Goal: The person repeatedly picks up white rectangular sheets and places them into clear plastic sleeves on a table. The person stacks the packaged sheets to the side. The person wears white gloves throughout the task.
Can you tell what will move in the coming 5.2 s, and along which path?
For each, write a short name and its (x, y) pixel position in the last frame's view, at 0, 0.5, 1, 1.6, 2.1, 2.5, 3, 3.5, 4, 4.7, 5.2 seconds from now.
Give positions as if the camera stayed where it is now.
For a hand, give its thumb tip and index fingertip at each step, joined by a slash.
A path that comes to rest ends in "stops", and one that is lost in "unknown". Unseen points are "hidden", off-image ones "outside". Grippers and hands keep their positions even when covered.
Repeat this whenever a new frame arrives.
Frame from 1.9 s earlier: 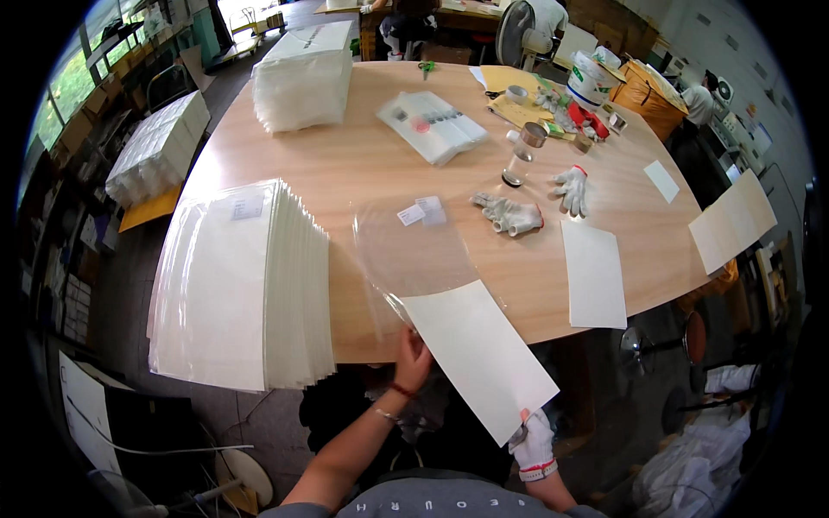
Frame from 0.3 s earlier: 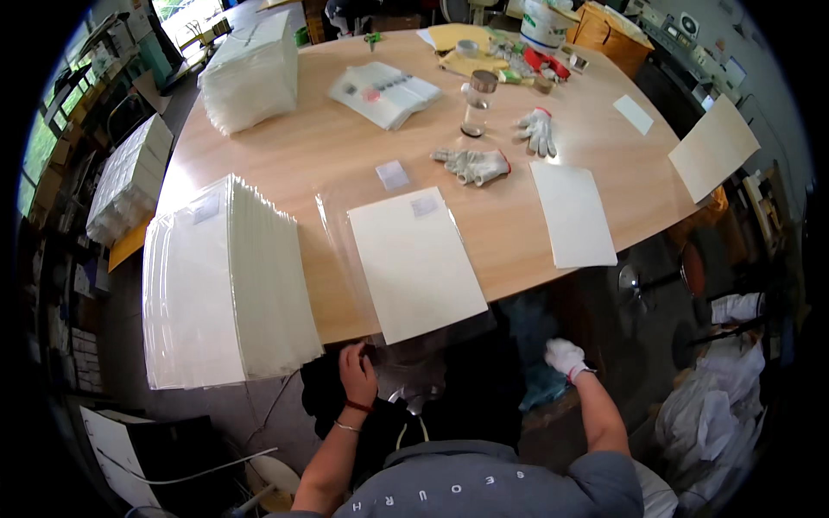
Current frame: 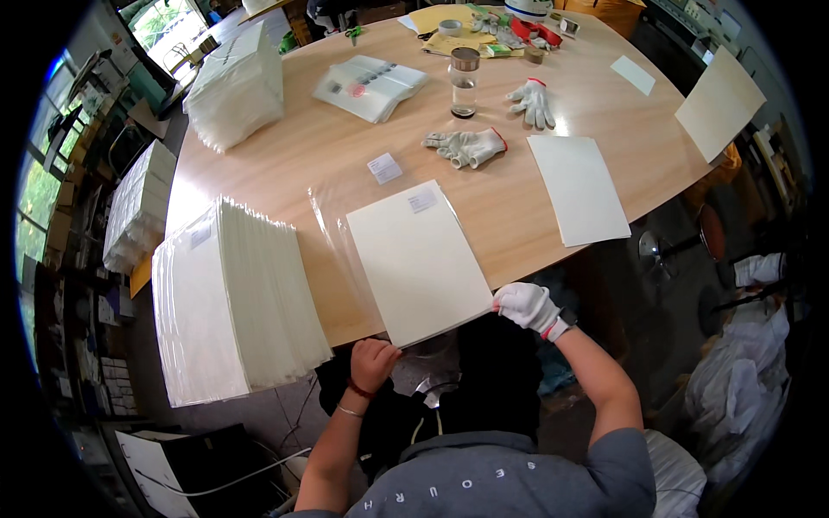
white rectangular sheet: (417, 263) (423, 271) (175, 293) (199, 308) stops
clear plastic sleeve with label: (417, 263) (423, 271) (175, 293) (199, 308) stops
white rectangular sheet: (579, 189) (579, 189) (579, 189) (579, 189) (579, 189) (579, 189) (596, 185) (470, 311) (467, 298) (426, 253) (425, 254)
clear plastic sleeve with label: (352, 207) (352, 207) (352, 207) (352, 207) (352, 207) (352, 207) (385, 231) (378, 227) (384, 233) (422, 259) (422, 261)
left hand: (399, 353)/(396, 350) (395, 339)/(397, 339) (154, 387)/(157, 382) (261, 406)/(257, 401) (376, 351)/(375, 344) (382, 294)/(378, 280) (372, 275)/(371, 272) (368, 272)/(365, 269) (406, 287)/(404, 281) (441, 337)/(439, 326) (403, 343)/(417, 340)
right hand: (498, 305)/(500, 304) (496, 305)/(498, 292) (266, 343)/(256, 331) (586, 250)/(583, 259) (619, 240)/(614, 238) (631, 239)/(620, 240) (624, 217)/(619, 215) (550, 323)/(538, 315) (525, 344)/(519, 344) (469, 315)/(460, 312) (405, 353)/(407, 348)

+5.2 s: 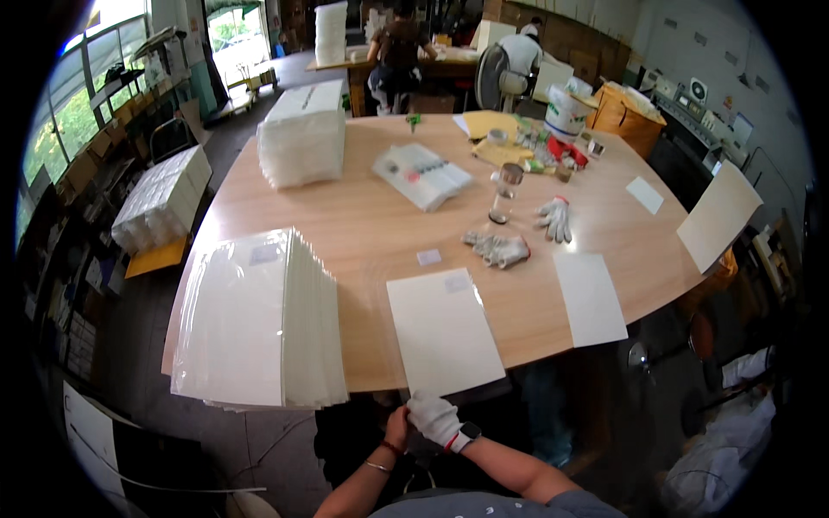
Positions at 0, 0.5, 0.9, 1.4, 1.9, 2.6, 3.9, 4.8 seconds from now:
white rectangular sheet: (444, 330) (443, 332) (445, 332) (443, 340) (262, 293) (240, 314) stops
clear plastic sleeve with label: (444, 334) (444, 337) (445, 335) (443, 340) (262, 294) (240, 314) stops
white rectangular sheet: (591, 298) (591, 298) (591, 298) (591, 298) (591, 298) (591, 298) (485, 381) (438, 330)
clear plastic sleeve with label: (404, 271) (404, 271) (404, 271) (404, 271) (404, 271) (404, 271) (412, 304) (439, 335)
left hand: (409, 403)/(421, 404) (393, 406)/(402, 409) (407, 407)/(406, 403) (399, 394)/(400, 392) (196, 374)/(204, 377) (263, 431)/(267, 425) (408, 355)/(409, 356) (418, 405)/(422, 402)
right hand: (413, 410)/(414, 407) (573, 421)/(576, 419) (505, 382)/(504, 380) (500, 376)/(503, 375) (355, 369)/(341, 353) (600, 347)/(591, 355) (537, 415)/(530, 409) (470, 402)/(464, 401)

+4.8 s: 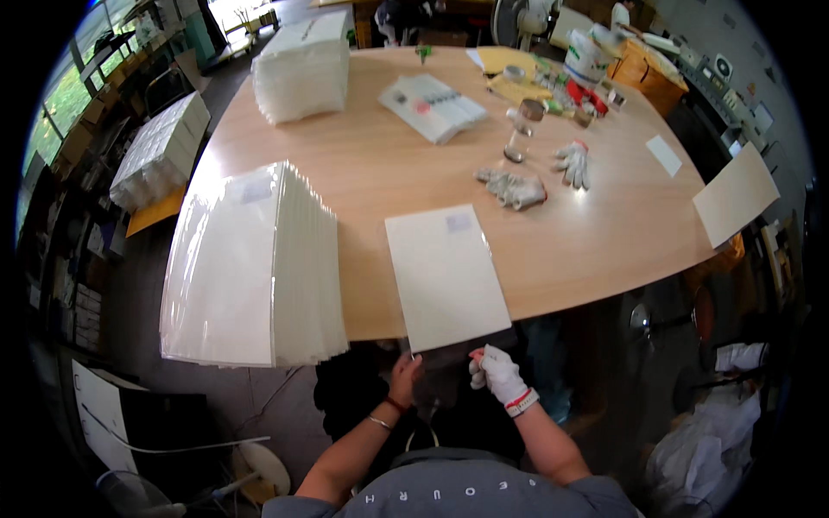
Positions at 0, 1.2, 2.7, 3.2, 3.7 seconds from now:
white rectangular sheet: (446, 276) (444, 273) (244, 235) (259, 225) (258, 236)
clear plastic sleeve with label: (447, 281) (444, 277) (243, 236) (259, 225) (258, 236)
stack of sleeved white sheets: (255, 271) (255, 271) (253, 267) (265, 260) (269, 258)
left hand: (421, 355)/(426, 352) (403, 359)/(404, 351) (190, 300)/(192, 281) (197, 305)/(208, 290) (227, 352)/(249, 344)
right hand: (477, 356)/(470, 354) (506, 336)/(508, 332) (277, 295)/(292, 251) (307, 272)/(313, 239) (366, 263)/(359, 270)

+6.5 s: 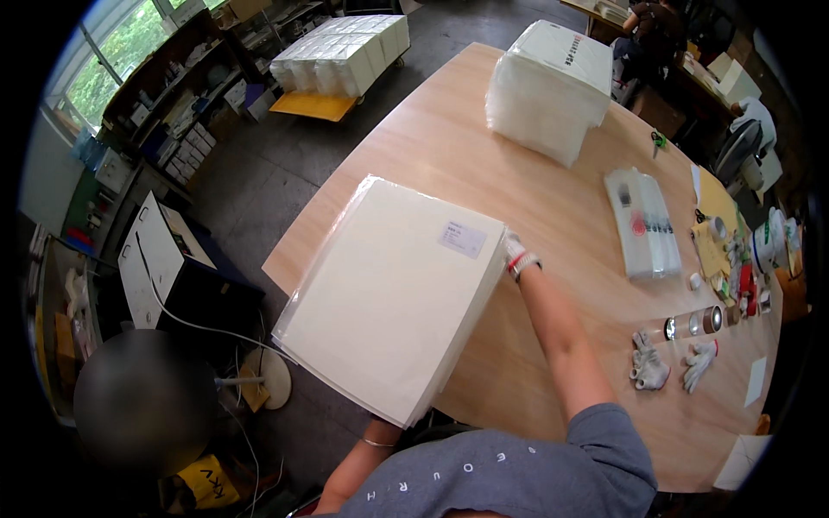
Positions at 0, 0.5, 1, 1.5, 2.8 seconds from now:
white rectangular sheet: (392, 295) (391, 292) (391, 227) (395, 133) (415, 86)
clear plastic sleeve with label: (392, 295) (391, 292) (391, 227) (395, 133) (415, 86)
stack of sleeved white sheets: (394, 302) (394, 299) (395, 238) (399, 148) (432, 116)
right hand: (490, 235)/(488, 233) (465, 338)/(463, 337) (460, 281)/(456, 281) (457, 200)/(456, 203) (535, 350)/(525, 328)

